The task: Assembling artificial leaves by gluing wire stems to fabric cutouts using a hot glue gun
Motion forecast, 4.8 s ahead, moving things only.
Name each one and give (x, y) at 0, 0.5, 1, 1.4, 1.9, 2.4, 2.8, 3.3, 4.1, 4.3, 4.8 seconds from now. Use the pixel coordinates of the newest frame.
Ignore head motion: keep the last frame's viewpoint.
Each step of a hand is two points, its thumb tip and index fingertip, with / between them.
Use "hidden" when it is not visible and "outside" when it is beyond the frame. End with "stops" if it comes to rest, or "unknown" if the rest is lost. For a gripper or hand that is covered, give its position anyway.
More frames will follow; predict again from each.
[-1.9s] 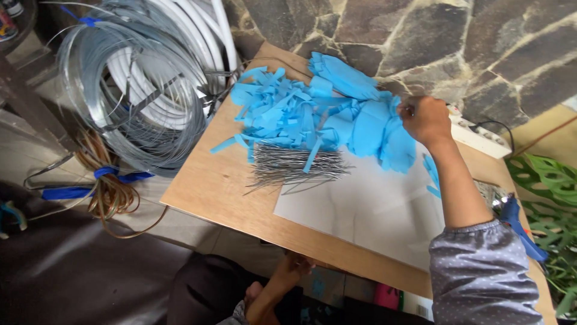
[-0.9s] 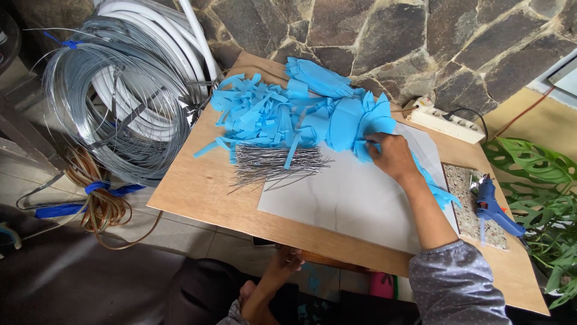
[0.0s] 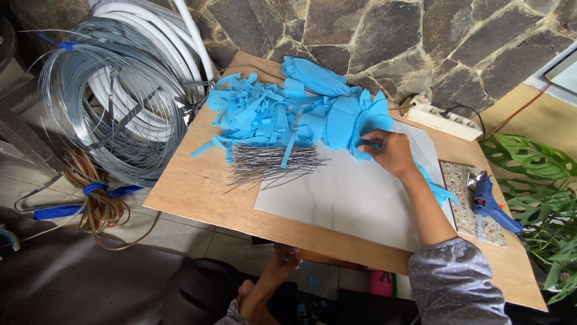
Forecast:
stack of blue fabric leaf cutouts: (368, 135) (368, 135) (368, 135) (368, 135) (368, 135) (370, 130) (371, 135) (373, 136) (389, 132) (385, 132) (372, 136)
left hand: (298, 258)/(298, 251) (297, 261)/(297, 251) (296, 260)/(296, 249) (296, 260)/(294, 246) (295, 259)/(296, 249) (295, 259)/(296, 247) (294, 259)/(297, 248) (343, 316)/(349, 306) (377, 141)/(372, 146) (379, 144)/(371, 147) (359, 143)/(360, 145)
right hand: (361, 150)/(365, 139) (359, 152)/(362, 140) (357, 147)/(361, 140) (359, 145)/(361, 143) (364, 146)/(367, 142) (359, 145)/(361, 144) (376, 139)/(374, 138) (379, 147)/(380, 141) (392, 154)/(394, 151) (391, 158)/(392, 153) (411, 150)/(410, 146)

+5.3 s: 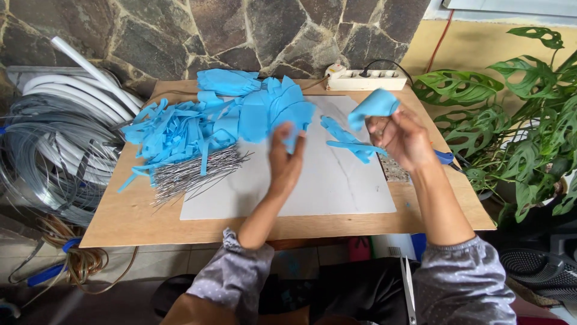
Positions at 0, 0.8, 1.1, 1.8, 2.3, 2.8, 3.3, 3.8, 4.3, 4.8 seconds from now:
blue fabric leaf cutout: (373, 106) (294, 186) (304, 194) (305, 187) stops
thin wire stem: hidden hidden hidden (200, 175) (228, 160) (272, 197) (288, 198) (287, 199) (283, 193) (277, 191)
left hand: (305, 133)/(291, 125) (271, 190)/(263, 171) (281, 198)/(286, 190) (290, 217)/(285, 206) (212, 201)/(214, 195) (259, 182)/(256, 178) (274, 181)/(273, 175) (275, 184)/(274, 176) (279, 188)/(281, 184) (271, 185)/(275, 184)
right hand: (395, 107)/(377, 103) (329, 189)/(322, 185) (331, 197)/(332, 186) (212, 185)/(214, 187) (235, 161)/(230, 161) (276, 204)/(275, 206) (299, 206)/(291, 206) (298, 208)/(288, 205) (300, 212)/(296, 209) (302, 215)/(297, 214)

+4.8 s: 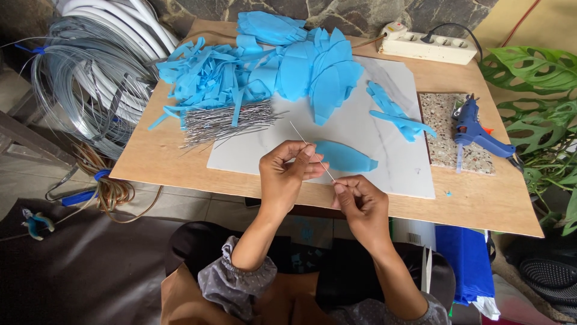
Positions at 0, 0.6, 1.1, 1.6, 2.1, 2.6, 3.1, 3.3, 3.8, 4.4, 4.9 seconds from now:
blue fabric leaf cutout: (343, 157) (343, 157) (343, 157) (343, 157) (343, 157) (343, 157) (343, 157) (343, 157) (339, 153) (335, 148) (333, 150)
thin wire stem: (316, 156) (316, 154) (319, 161) (321, 156) (322, 156) (320, 162) (327, 168) (328, 169) (390, 158) (340, 153) (336, 155)
left hand: (311, 148)/(314, 148) (310, 147)/(315, 147) (313, 151)/(317, 150) (327, 163)/(331, 164) (327, 162)/(330, 164) (304, 139)/(307, 139) (290, 128)/(292, 133) (292, 127)/(294, 132) (349, 174)/(345, 157) (336, 171)/(330, 154) (336, 169)/(328, 150)
right hand: (338, 186)/(332, 184) (344, 185)/(335, 183) (345, 200)/(338, 195) (347, 196)/(345, 191) (349, 198)/(343, 193) (348, 202)/(344, 195) (354, 200)/(349, 196) (355, 200)/(350, 196) (409, 182)/(405, 177) (370, 180)/(362, 174) (367, 183)/(358, 178)

